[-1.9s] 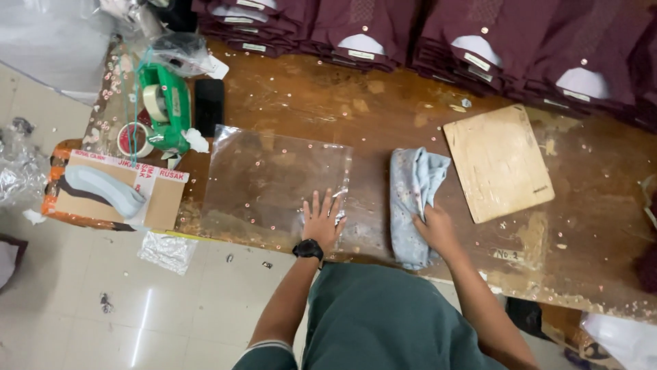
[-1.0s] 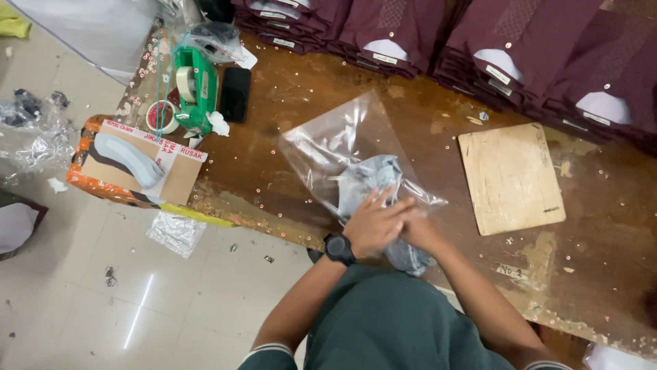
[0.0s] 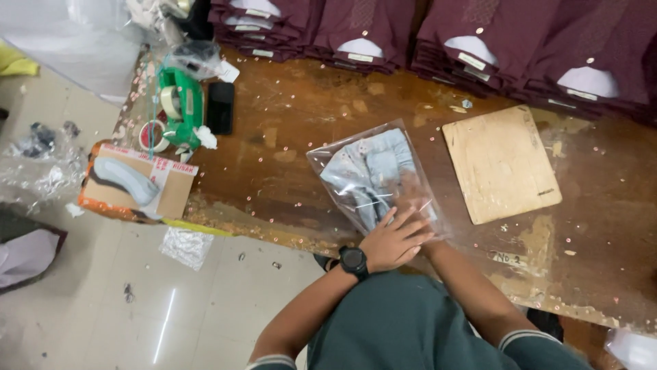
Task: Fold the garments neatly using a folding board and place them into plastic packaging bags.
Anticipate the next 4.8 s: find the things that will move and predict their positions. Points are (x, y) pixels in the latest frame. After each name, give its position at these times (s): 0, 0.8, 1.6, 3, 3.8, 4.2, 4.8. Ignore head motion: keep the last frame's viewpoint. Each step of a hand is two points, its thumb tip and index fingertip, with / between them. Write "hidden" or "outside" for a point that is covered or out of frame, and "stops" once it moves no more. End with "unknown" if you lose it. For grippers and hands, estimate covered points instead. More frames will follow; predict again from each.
light blue floral garment: (372, 177) (373, 197) (365, 193) (366, 165) (371, 161) (390, 175) (385, 167)
clear plastic packaging bag: (376, 185) (371, 201) (367, 198) (369, 172) (371, 162) (390, 179) (391, 178)
left hand: (421, 247)/(432, 235) (337, 233)/(334, 222) (339, 218)/(335, 216) (386, 229)/(398, 215) (393, 220)/(400, 209) (347, 235)/(337, 221) (350, 238)/(348, 232)
right hand: (378, 223)/(377, 208) (349, 238)/(342, 232) (402, 231)/(416, 212) (395, 229)/(400, 203) (371, 164)/(397, 143) (401, 217)/(423, 196) (370, 253)/(367, 244)

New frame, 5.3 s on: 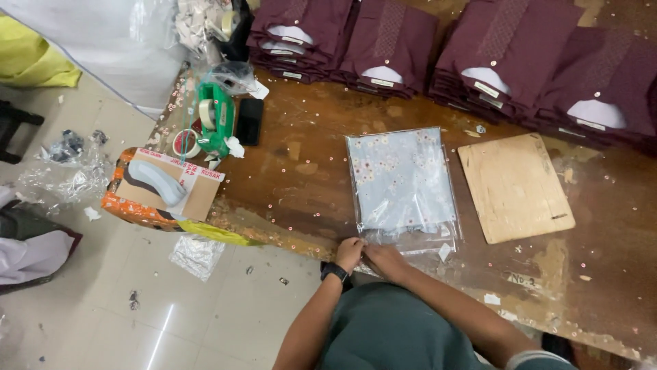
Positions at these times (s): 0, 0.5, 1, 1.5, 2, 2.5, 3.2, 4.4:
light blue floral garment: (401, 180) (401, 180) (401, 180) (404, 192) (402, 187) (376, 186) (112, 83) outside
clear plastic packaging bag: (402, 193) (399, 188) (399, 188) (405, 193) (404, 188) (376, 186) (103, 80) outside
left hand: (362, 240)/(363, 241) (335, 239)/(346, 222) (357, 235)/(356, 233) (359, 221)/(354, 223) (358, 215)/(348, 212) (354, 209)/(353, 218) (98, 97)/(83, 68) (279, 310)/(276, 311)
right hand: (367, 262)/(368, 263) (461, 317)/(457, 296) (436, 269)/(437, 237) (442, 227)/(442, 224) (429, 247)/(434, 219) (389, 235)/(377, 212) (144, 61)/(157, 54) (305, 285)/(306, 284)

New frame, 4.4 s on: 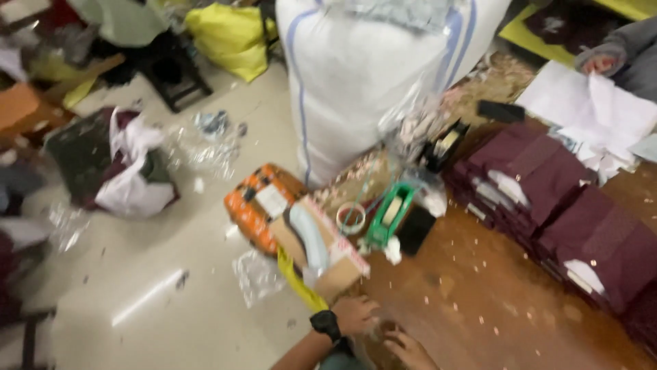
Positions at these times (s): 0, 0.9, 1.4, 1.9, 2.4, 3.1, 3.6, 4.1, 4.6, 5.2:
maroon shirt with embroidered placket: hidden (65, 138) (31, 117) (22, 143) (384, 285) outside outside outside outside outside
left hand: (380, 316)/(378, 309) (167, 218)/(157, 210) (98, 193)/(103, 186) (29, 152)/(52, 155) (326, 247)/(337, 254) outside (555, 323)/(570, 316) outside outside outside
right hand: (390, 337)/(387, 330) (291, 231)/(295, 224) (156, 110)/(149, 94) (258, 151)/(257, 144) outside outside outside outside outside outside

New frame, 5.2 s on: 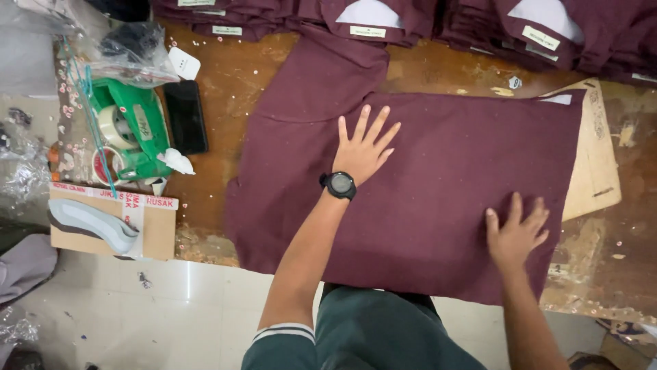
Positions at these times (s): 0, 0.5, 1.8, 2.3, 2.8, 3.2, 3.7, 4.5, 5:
maroon shirt with embroidered placket: (400, 190) (400, 181) (393, 181) (410, 187) (410, 187) (410, 187) (398, 220) (409, 188) (410, 164)
wooden folding board: (592, 154) (592, 154) hidden (299, 199) (289, 176) (274, 162) stops
left hand: (392, 149)/(400, 123) (335, 145)/(332, 121) (268, 253)/(265, 234) (205, 254)/(201, 229) (214, 209)/(204, 193) (208, 264)/(203, 257) (248, 322)/(243, 304) (336, 245)/(347, 225) (302, 93)/(292, 83)
right hand: (490, 211)/(518, 196) (461, 204)/(478, 183) unknown

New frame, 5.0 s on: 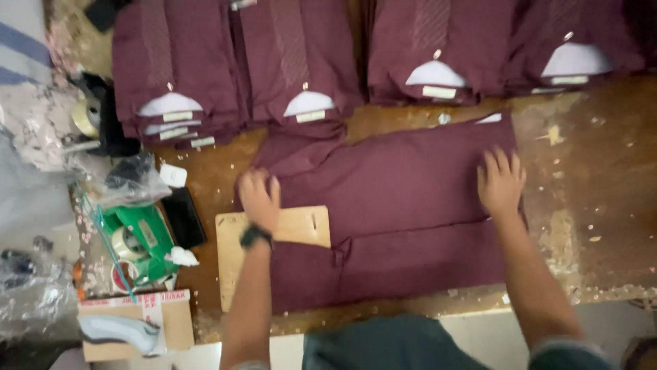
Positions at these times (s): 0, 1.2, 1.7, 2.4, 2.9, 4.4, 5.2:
maroon shirt with embroidered placket: (385, 211) (381, 253) (377, 254) (363, 241) (337, 252) (292, 272) (304, 258)
wooden folding board: (269, 236) (269, 236) (269, 236) (269, 236) (269, 236) (337, 282) (366, 266)
left hand: (275, 184)/(266, 178) (326, 278)/(322, 257) (361, 279)/(349, 263) (500, 288)/(495, 280) (399, 304)/(391, 303) outside (324, 333)/(316, 330)
right hand: (480, 173)/(486, 158) (436, 277)/(442, 255) (488, 244)/(489, 228) (500, 204)/(497, 190) (453, 270)/(429, 267) (294, 267)/(290, 254) (355, 240)/(345, 224)

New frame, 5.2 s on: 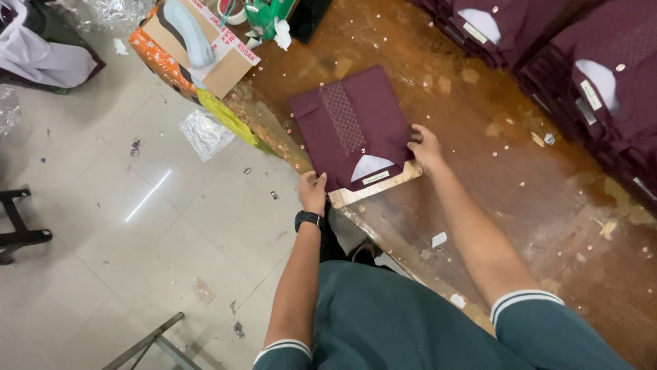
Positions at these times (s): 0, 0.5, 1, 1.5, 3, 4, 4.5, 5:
maroon shirt with embroidered placket: (351, 128) (354, 126) (354, 121) (350, 117) (424, 166) outside outside outside
wooden folding board: (376, 186) (378, 189) (470, 242) (505, 164) stops
left hand: (324, 173)/(316, 171) (319, 167)/(317, 169) (314, 153)/(314, 158) (308, 150)/(307, 152) (367, 166)/(362, 160) (610, 10)/outside (607, 15)/(631, 2) (474, 129)/(482, 117)
right hand: (409, 143)/(414, 126) (377, 186)/(378, 191) (468, 283)/(472, 290) (389, 133)/(399, 132) (461, 186)/(493, 169) outside outside (490, 194)/(509, 188)

